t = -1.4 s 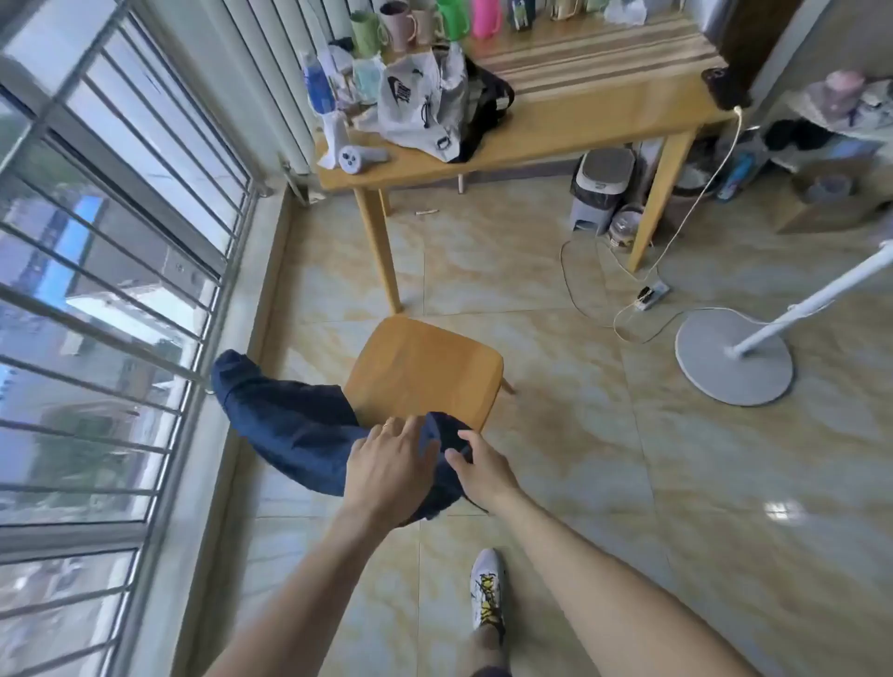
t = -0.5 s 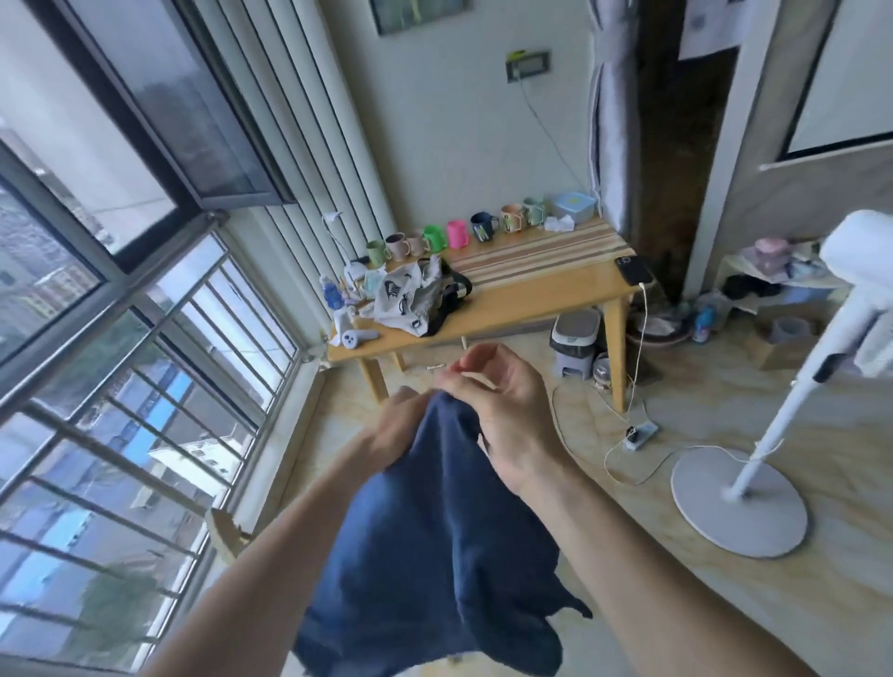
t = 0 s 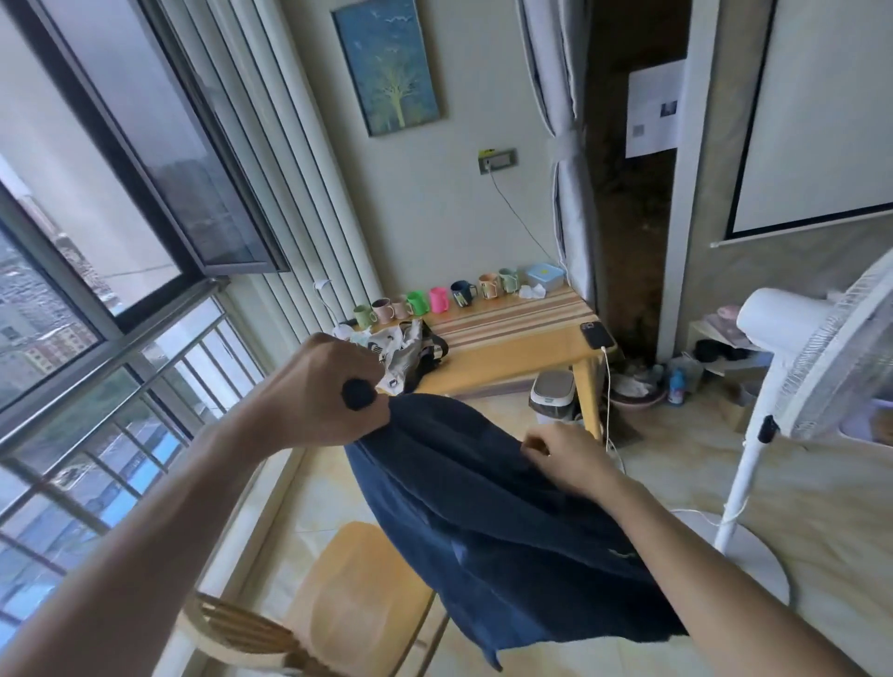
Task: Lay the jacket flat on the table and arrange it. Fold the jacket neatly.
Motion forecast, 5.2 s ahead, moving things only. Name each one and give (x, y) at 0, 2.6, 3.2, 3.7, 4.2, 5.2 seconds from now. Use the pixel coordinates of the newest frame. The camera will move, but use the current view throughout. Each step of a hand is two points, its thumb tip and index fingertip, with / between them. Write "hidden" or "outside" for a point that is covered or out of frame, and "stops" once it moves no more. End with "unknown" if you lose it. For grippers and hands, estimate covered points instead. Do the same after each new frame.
navy blue hooded jacket: (509, 537) (461, 283) (463, 330) (479, 333) (483, 331) (469, 302)
left hand: (380, 394)/(340, 398) (417, 277)/(413, 276) (449, 329)/(445, 326) (437, 343)/(446, 339) (465, 326)/(459, 329) (447, 260)/(447, 257)
right hand: (526, 448)/(526, 449) (474, 237)/(477, 237) (498, 325)/(514, 325) (533, 329)/(536, 325) (507, 318)/(513, 320) (464, 261)/(463, 255)

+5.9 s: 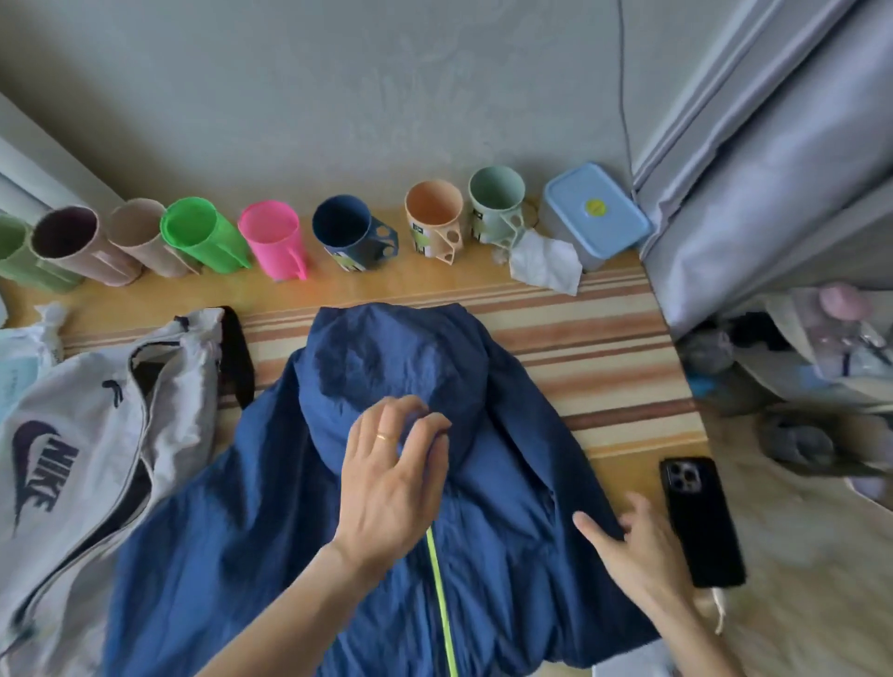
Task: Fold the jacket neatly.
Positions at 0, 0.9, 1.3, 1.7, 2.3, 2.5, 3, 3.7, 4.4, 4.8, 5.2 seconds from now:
navy blue hooded jacket: (419, 530) (437, 509) (452, 524) (408, 497) (392, 502) (390, 503) (373, 506) (380, 488) (395, 500) (394, 509) (355, 537)
left hand: (435, 436)/(438, 416) (719, 511)/(634, 433) (530, 419)/(510, 405) (243, 350)/(252, 353) (268, 398)/(280, 363) (281, 402)/(297, 384) (233, 432)/(259, 388) (222, 410)/(237, 384) (266, 454)/(246, 422) (96, 606)/(81, 595) (112, 588)/(112, 613)
right hand: (573, 513)/(615, 501) (744, 370)/(702, 350) (678, 335)/(691, 318) (516, 400)/(528, 375) (562, 383)/(575, 366) (458, 376)/(461, 349) (529, 400)/(488, 395) (559, 344)/(563, 351) (412, 442)/(422, 403) (184, 608)/(204, 616) (94, 516)/(103, 455)

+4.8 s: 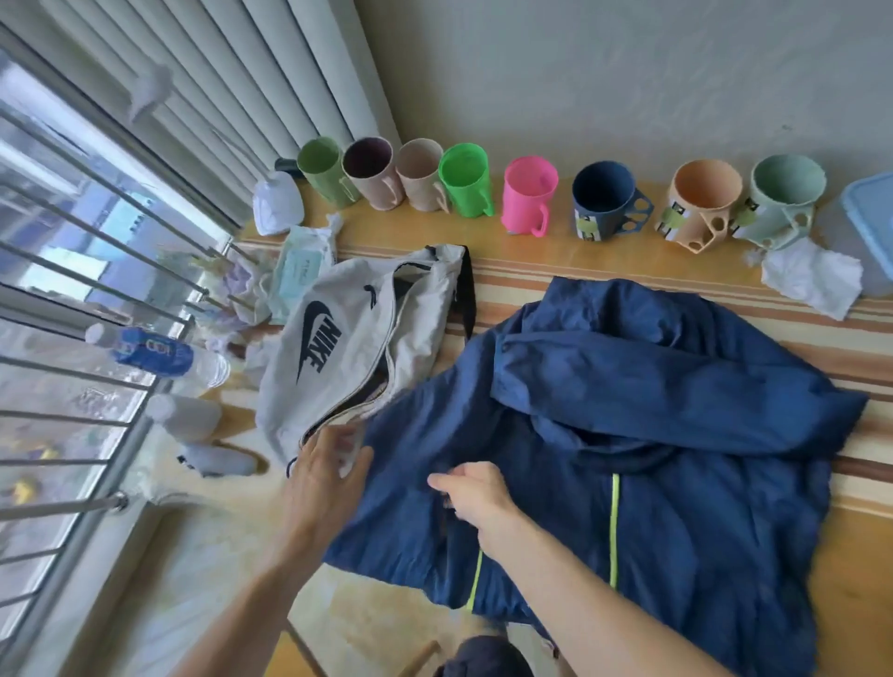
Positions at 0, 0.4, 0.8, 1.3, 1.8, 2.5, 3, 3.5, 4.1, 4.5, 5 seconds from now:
navy blue hooded jacket: (607, 468) (610, 476) (627, 491) (633, 479) (634, 473) (618, 469) (610, 470) (618, 483) (617, 505) (629, 573) (649, 489)
left hand: (366, 450)/(356, 438) (401, 440)/(392, 459) (464, 386)/(468, 376) (508, 389)/(520, 405) (499, 343)/(531, 348) (490, 401)/(501, 401) (550, 426)/(555, 382) (486, 588)/(476, 532) (455, 604)/(448, 609) outside/(493, 673) (494, 486)/(508, 484)
right hand: (424, 477)/(435, 490) (441, 381)/(438, 338) (580, 450)/(558, 442) (766, 365)/(792, 354) (859, 381)/(870, 380) (757, 468)/(759, 431) (700, 456)/(727, 414) (723, 672)/(766, 633) outside outside outside/(883, 565)

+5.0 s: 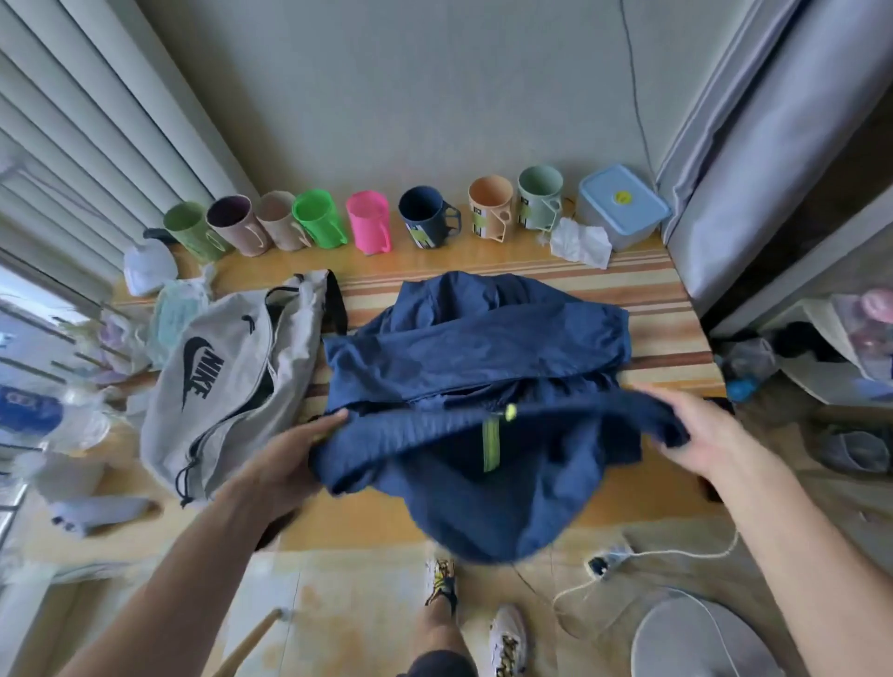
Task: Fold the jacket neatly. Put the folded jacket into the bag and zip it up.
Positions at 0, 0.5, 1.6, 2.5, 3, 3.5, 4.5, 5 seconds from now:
navy blue hooded jacket: (481, 398) (471, 367) (471, 357) (553, 344) (547, 353) (540, 312) (565, 303) (563, 315)
left hand: (352, 416)/(369, 418) (378, 327)/(343, 319) (364, 362)/(353, 373) (526, 335)/(533, 312) (479, 405)/(527, 372) (492, 303)/(486, 333) (566, 315)/(560, 294) (533, 316)/(532, 293)
right hand: (634, 386)/(624, 394) (556, 316)/(593, 295) (456, 346)/(461, 317) (582, 354)/(581, 329) (636, 394)/(576, 355) (578, 325)/(604, 339) (600, 275)/(590, 287) (578, 326)/(597, 329)

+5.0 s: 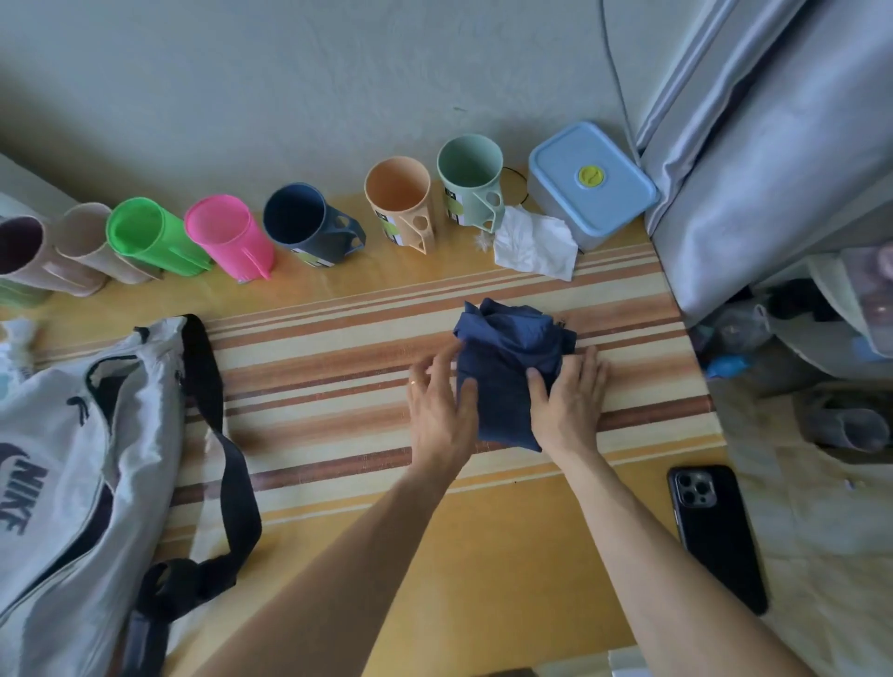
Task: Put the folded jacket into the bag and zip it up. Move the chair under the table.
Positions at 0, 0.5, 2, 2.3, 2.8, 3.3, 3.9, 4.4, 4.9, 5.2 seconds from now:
navy blue hooded jacket: (509, 370) (322, 453) outside outside outside hidden hidden hidden hidden hidden
grey Nike waist bag: (81, 496) (81, 496) outside outside (29, 533) outside (30, 537) (51, 526) (39, 553) (39, 553)
left hand: (465, 383)/(464, 346) (308, 474)/(271, 400) outside outside outside outside outside outside outside outside
right hand: (533, 376)/(559, 372) (342, 440)/(388, 393) outside/(33, 470) outside/(21, 499) outside outside outside (24, 368)/(39, 360) outside outside

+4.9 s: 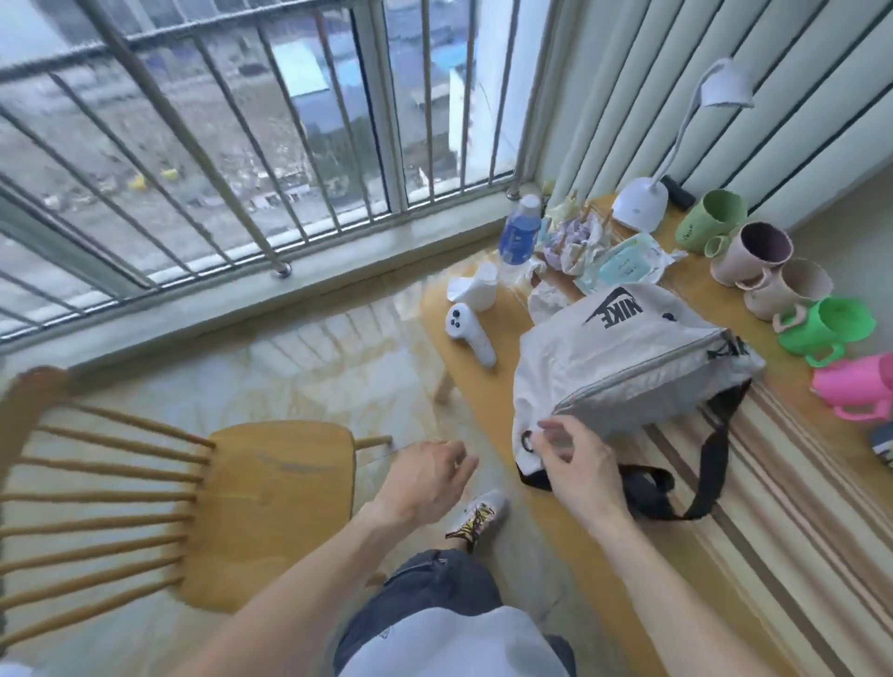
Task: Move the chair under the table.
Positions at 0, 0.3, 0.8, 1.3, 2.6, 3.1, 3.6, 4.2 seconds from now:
wooden spindle-back chair: (244, 510) (244, 510) (27, 675) outside (1, 538) (25, 555) (96, 575) (399, 538)
left hand: (473, 452)/(453, 473) (291, 583)/(283, 607) outside unknown
right hand: (534, 434)/(536, 429) (382, 561)/(385, 551) outside outside outside outside outside outside

